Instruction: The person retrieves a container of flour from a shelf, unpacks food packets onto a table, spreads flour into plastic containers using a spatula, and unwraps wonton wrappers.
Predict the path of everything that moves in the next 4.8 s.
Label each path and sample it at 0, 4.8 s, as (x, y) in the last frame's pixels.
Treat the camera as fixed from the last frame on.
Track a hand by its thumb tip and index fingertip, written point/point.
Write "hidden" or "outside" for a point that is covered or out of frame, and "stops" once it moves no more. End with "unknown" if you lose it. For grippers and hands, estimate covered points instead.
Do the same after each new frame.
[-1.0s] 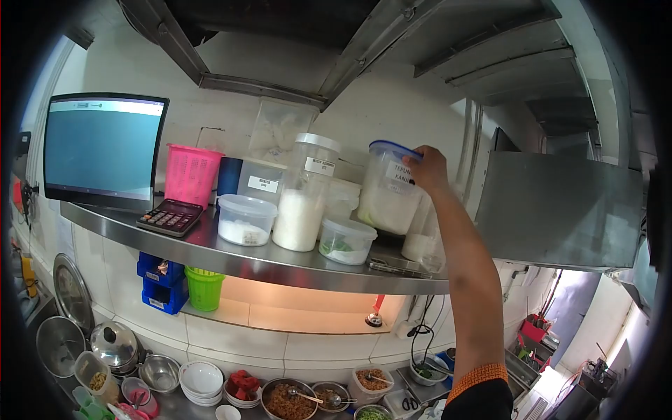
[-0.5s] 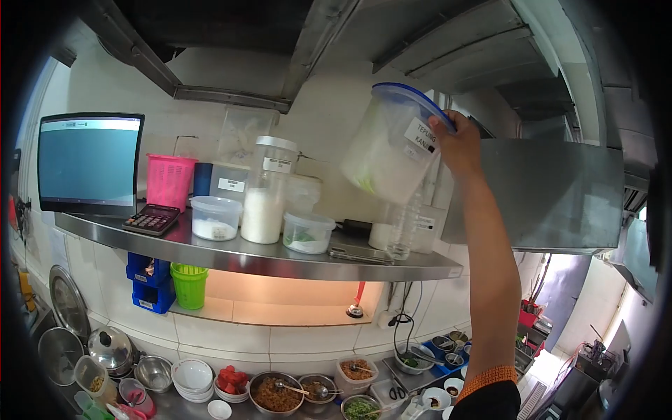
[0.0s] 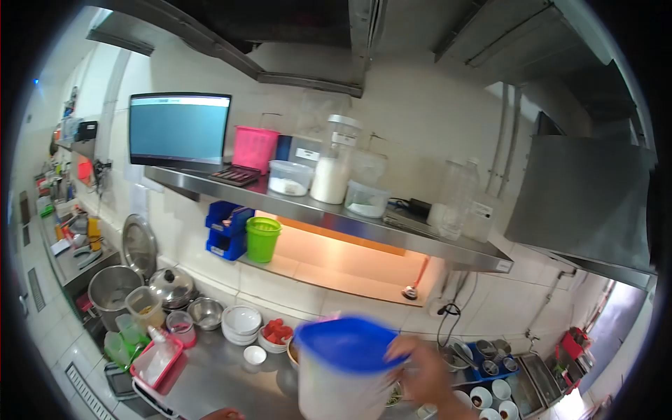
right hand: (367, 384)/(372, 378) (30, 215)/(31, 218)

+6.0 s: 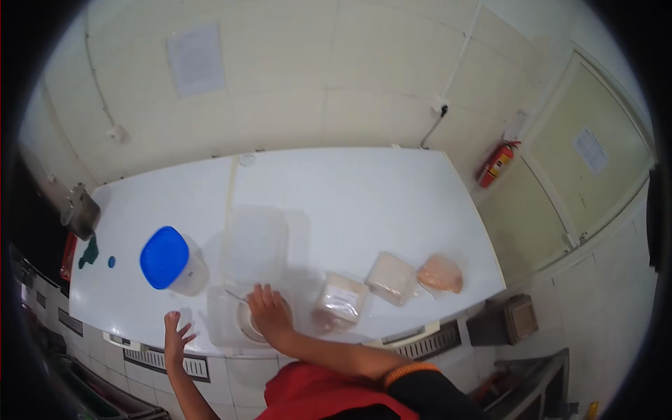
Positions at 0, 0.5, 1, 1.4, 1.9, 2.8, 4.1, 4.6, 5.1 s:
metal fork: (237, 296) (237, 296) (242, 292) (244, 295) (339, 194) (428, 220) (418, 230) stops
small white bowl: (262, 320) (262, 320) (268, 317) (263, 315) (361, 224) (396, 241) stops
large white bowl: (259, 318) (259, 318) (263, 322) (257, 324) (250, 310) (347, 248) (355, 247) stops
portion of minced meat: (441, 273) (441, 273) (441, 273) (441, 273) (441, 273) (441, 273) (448, 259) hidden hidden
clear plastic meat bag: (441, 273) (441, 273) (441, 273) (441, 273) (441, 273) (441, 273) (448, 259) hidden hidden
left hand: (171, 316)/(173, 311) (261, 344)/(228, 342) (261, 327)/(245, 321) (239, 331)/(233, 330) (229, 314)/(223, 312) (333, 254)/(324, 253) (400, 301)/(391, 274) unknown
right hand: (259, 308)/(255, 293) (271, 306)/(263, 292) (275, 305)/(259, 289) (261, 295)/(256, 296) (369, 219)/(363, 207) (439, 232)/(438, 228) (459, 256)/(454, 253) unknown

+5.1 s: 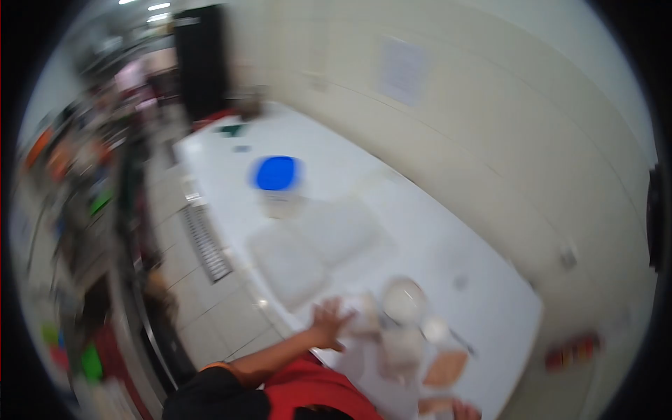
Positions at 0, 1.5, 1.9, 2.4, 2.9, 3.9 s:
portion of minced meat: hidden (405, 365) (409, 366) (408, 353) (400, 351) (389, 361)
clear plastic meat bag: hidden (411, 362) (414, 361) (413, 352) (409, 352) (394, 359)
left hand: (346, 352)/(354, 310) (408, 358)/(403, 359) (414, 353)/(408, 360) (408, 356)/(404, 357) (392, 345)/(387, 348) (388, 345)/(385, 345)
right hand: (452, 400)/(447, 401) (421, 362)/(422, 363) (418, 363)/(428, 362) (425, 351)/(427, 352) (426, 355)/(430, 353) (401, 363)/(409, 362)

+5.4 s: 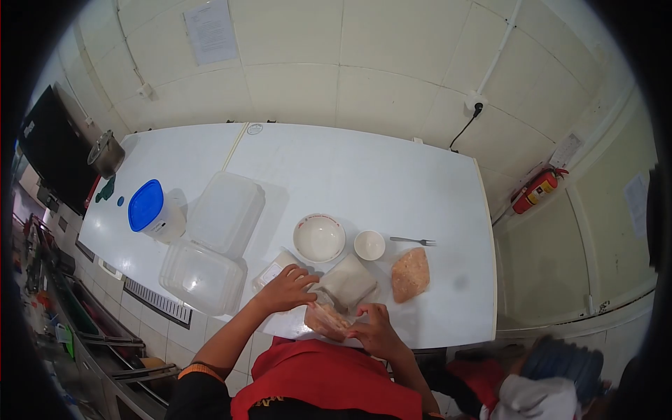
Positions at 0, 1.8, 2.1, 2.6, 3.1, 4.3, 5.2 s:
portion of minced meat: (327, 320) (320, 334) (320, 333) (313, 330) (311, 294) (307, 245) (319, 247)
clear plastic meat bag: (330, 317) (320, 335) (320, 333) (313, 330) (310, 289) (312, 238) (324, 240)
left hand: (311, 304)/(313, 298) (298, 333)/(298, 330) (288, 331)/(294, 329) (303, 330)/(296, 326) (296, 302)/(320, 284) (295, 238)/(304, 243) (303, 236)/(309, 238)
right hand: (349, 336)/(350, 332) (343, 346)/(343, 341) (348, 345)/(347, 345) (334, 337)/(332, 336) (320, 275)/(318, 267) (345, 228)/(342, 231) (356, 233)/(350, 237)

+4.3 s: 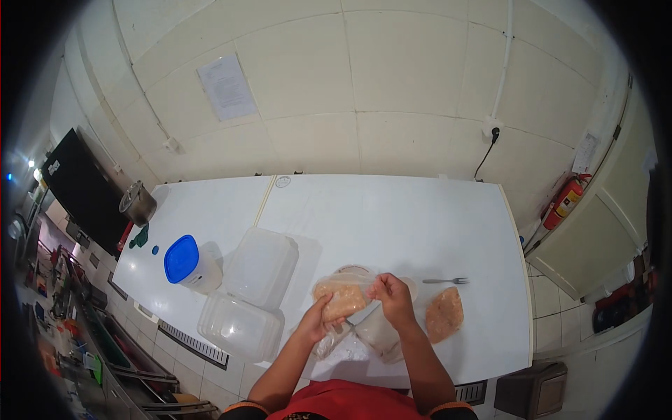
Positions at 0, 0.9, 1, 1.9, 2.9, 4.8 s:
portion of minced meat: (340, 297) (353, 297) (353, 296) (351, 288) stops
left hand: (329, 291)/(338, 294) (337, 287)/(343, 288) (337, 287)/(343, 287) (317, 284)/(330, 286) (340, 288)/(342, 285) unknown
right hand: (376, 280)/(373, 283) (388, 282)/(382, 286) (384, 284)/(378, 287) (363, 289)/(370, 283) (356, 294)/(357, 288) unknown

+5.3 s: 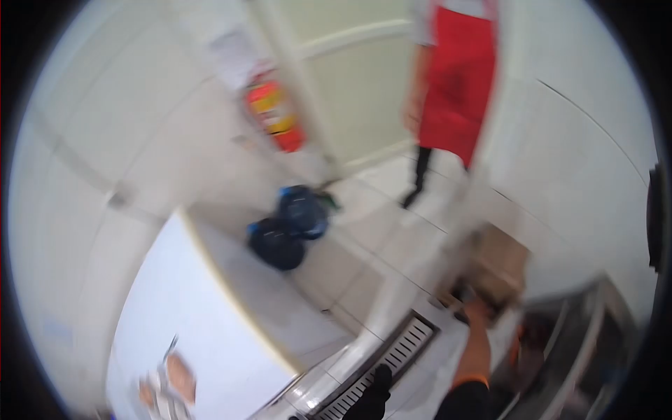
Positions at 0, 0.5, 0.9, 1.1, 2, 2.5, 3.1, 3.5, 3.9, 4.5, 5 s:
clear rectangular plastic container: (137, 406) (137, 406) (137, 406) (137, 406) (137, 406) (137, 406) (141, 391) (127, 391) (105, 400) outside (101, 374)
translucent rectangular plastic lid: (135, 405) (135, 405) (135, 405) (135, 405) (128, 390) (113, 372) (262, 338) (213, 382) (168, 390) stops
left hand: outside outside outside outside (131, 399)/(133, 401) (117, 406)/(111, 389) (131, 393)/(142, 396) (120, 391)/(123, 391) (110, 406)/(106, 403) (104, 410)/(109, 415) outside/(104, 415)
right hand: (470, 301)/(475, 299) (430, 308)/(435, 294) (290, 405)/(296, 394) outside outside/(142, 417) (121, 383)/(124, 370) (271, 344)/(294, 333) (211, 365)/(212, 356) (113, 396)/(110, 382) outside/(100, 397) (102, 372)/(99, 348)

